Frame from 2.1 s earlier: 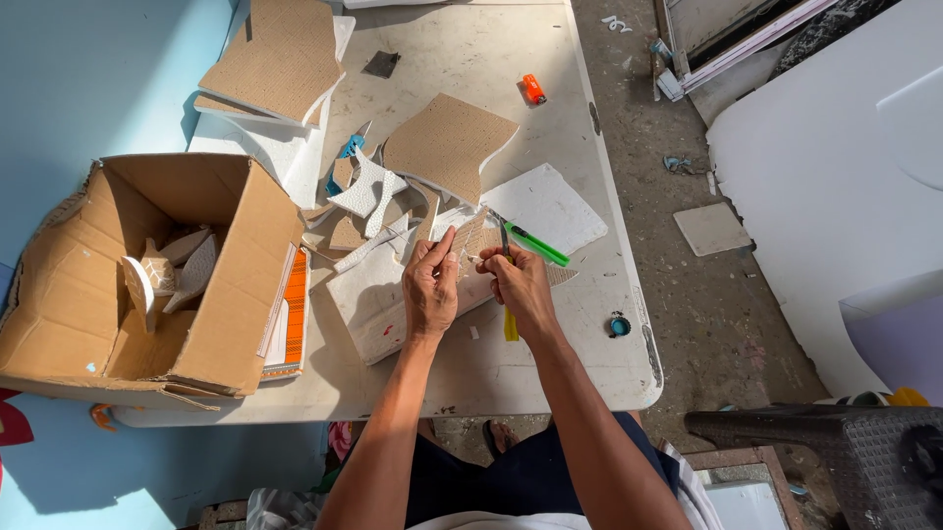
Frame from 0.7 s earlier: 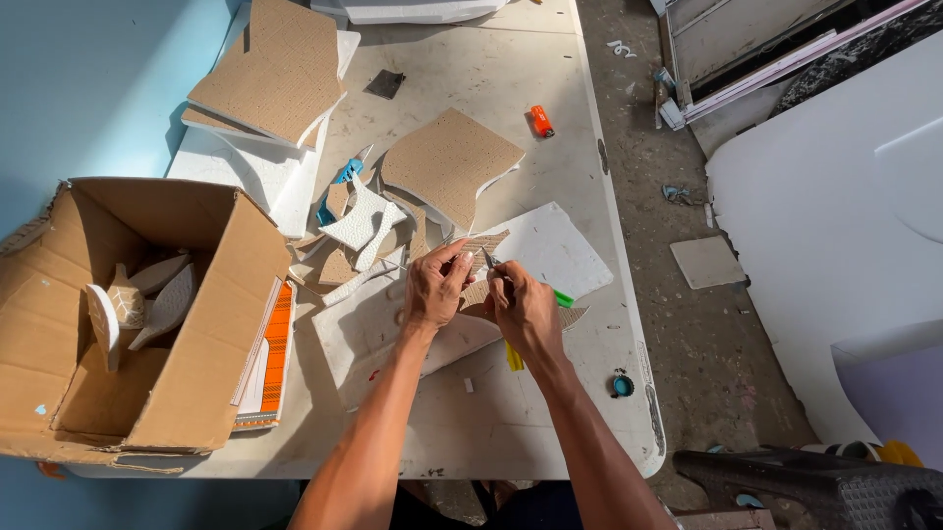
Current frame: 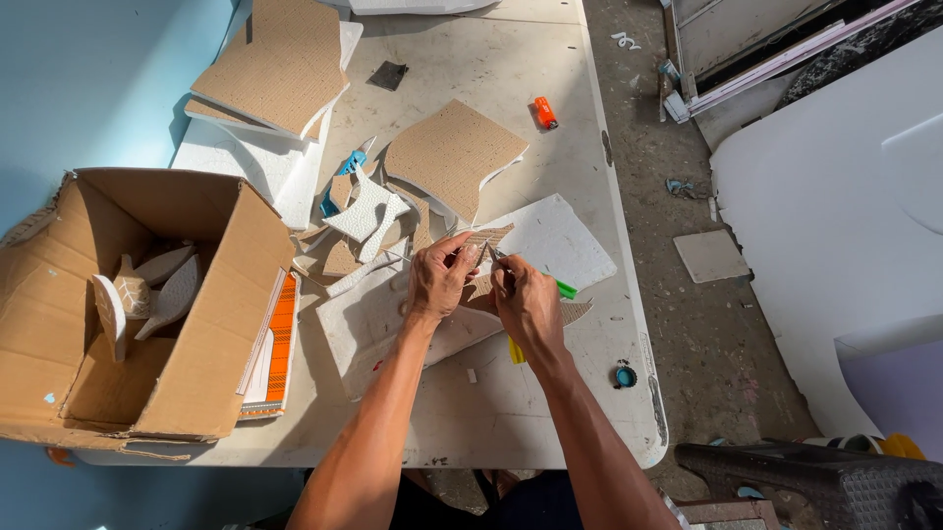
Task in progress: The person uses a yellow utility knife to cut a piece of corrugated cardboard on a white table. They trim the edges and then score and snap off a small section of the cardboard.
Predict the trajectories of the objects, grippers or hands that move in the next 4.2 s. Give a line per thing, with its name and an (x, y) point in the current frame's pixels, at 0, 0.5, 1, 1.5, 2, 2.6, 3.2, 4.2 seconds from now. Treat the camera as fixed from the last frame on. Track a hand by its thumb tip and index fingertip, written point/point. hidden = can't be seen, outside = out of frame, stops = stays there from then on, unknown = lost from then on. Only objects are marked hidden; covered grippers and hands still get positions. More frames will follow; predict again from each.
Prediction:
yellow utility knife: (508, 306) (508, 308) (496, 295) (495, 294) (491, 296) (497, 297) (507, 290) (497, 322)
right hand: (499, 273)/(492, 274) (497, 275)/(491, 279) (482, 271)/(486, 283) (476, 275)/(486, 281) (476, 273)/(484, 284) (487, 270)/(492, 284) (476, 236)/(484, 249) (471, 271)/(485, 277)

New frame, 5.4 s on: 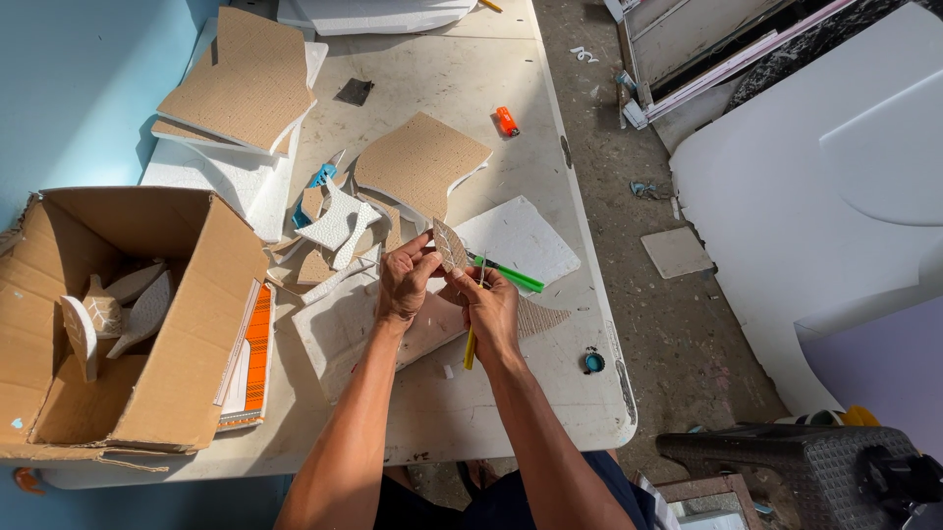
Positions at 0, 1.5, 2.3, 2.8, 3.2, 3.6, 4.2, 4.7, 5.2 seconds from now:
yellow utility knife: (474, 317) (481, 301) (485, 309) (472, 310) (471, 309) (471, 312) (482, 312) (485, 292) (478, 312)
left hand: (444, 254)/(439, 235) (439, 246)/(441, 244) (443, 251)/(443, 245) (439, 250)/(441, 245) (439, 250)/(441, 245) (439, 250)/(440, 245) (435, 247)/(437, 242) (455, 251)/(456, 246) (433, 233)/(428, 239)
right hand: (450, 266)/(461, 272) (464, 294)/(455, 287) (469, 301)/(458, 300) (459, 300)/(456, 304) (457, 299)/(457, 306) (458, 302)/(455, 306) (478, 284)/(471, 283) (447, 252)/(453, 254) (466, 282)/(463, 278)

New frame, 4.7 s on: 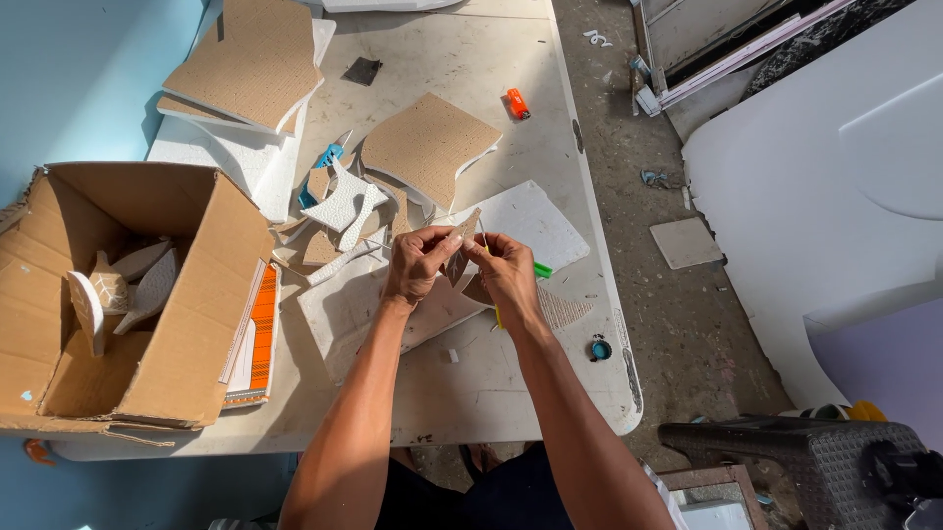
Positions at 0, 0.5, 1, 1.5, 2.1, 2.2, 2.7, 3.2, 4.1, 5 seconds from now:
yellow utility knife: (492, 280) (485, 299) (475, 295) (470, 290) (470, 292) (468, 289) (474, 293) (468, 289) stops
small leaf-shaped cardboard piece: (461, 244) (444, 223) stops
left hand: (462, 237)/(464, 232) (440, 219)/(435, 224) (441, 223)/(434, 231) stops
right hand: (454, 238)/(461, 240) (473, 269)/(469, 264) (458, 257)/(452, 261) (456, 255)/(448, 264) (456, 258)/(451, 267) (457, 254)/(450, 265) (459, 260)/(454, 271) (454, 259)/(458, 270) (452, 257)/(455, 268) (451, 265)/(453, 277)

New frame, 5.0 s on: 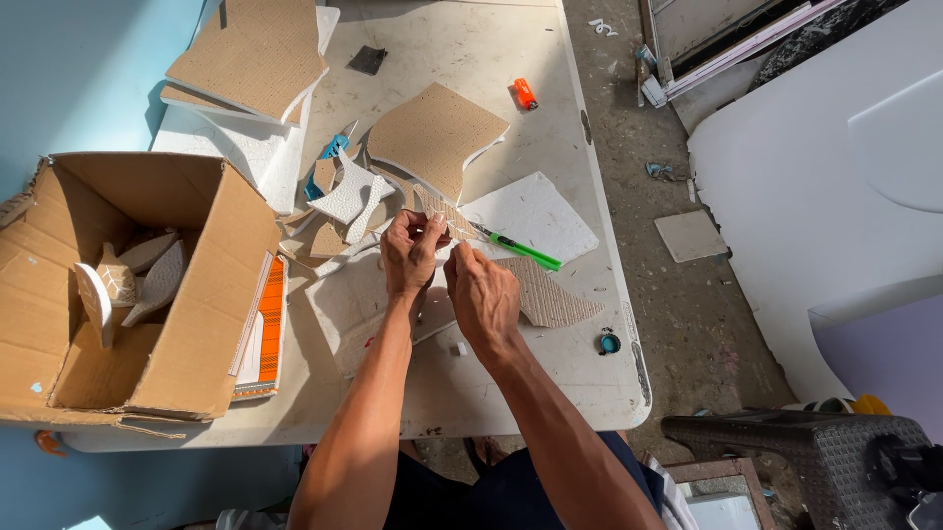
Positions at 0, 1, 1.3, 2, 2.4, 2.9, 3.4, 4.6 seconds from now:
yellow utility knife: (470, 284) (508, 232) (506, 251) (485, 276) stops
small leaf-shaped cardboard piece: (448, 216) (462, 226) stops
right hand: (457, 258)/(460, 269) (472, 235)/(480, 219) (492, 243)/(487, 230) (470, 257)/(466, 272) (472, 257)/(470, 271) (471, 260)/(477, 276) (472, 263)/(476, 277) (465, 262)/(467, 269)

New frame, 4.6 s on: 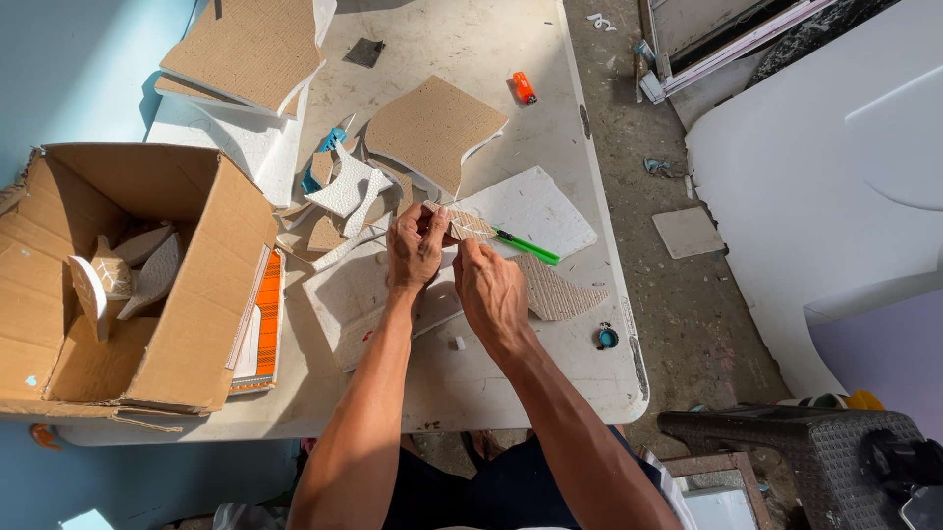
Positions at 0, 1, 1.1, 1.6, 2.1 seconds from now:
yellow utility knife: (482, 275) (510, 257) (512, 247) (510, 264) (498, 259)
small leaf-shaped cardboard piece: (464, 224) (461, 224) (461, 224) (471, 207) (435, 200)
left hand: (444, 209)/(444, 223) (440, 206)/(442, 219) (440, 204)/(443, 214) (453, 208)/(455, 207) (428, 209)/(433, 213)
right hand: (464, 257)/(466, 264) (505, 247)/(501, 251) (507, 230)/(501, 233) (483, 232)/(486, 234) (467, 240)/(482, 215)

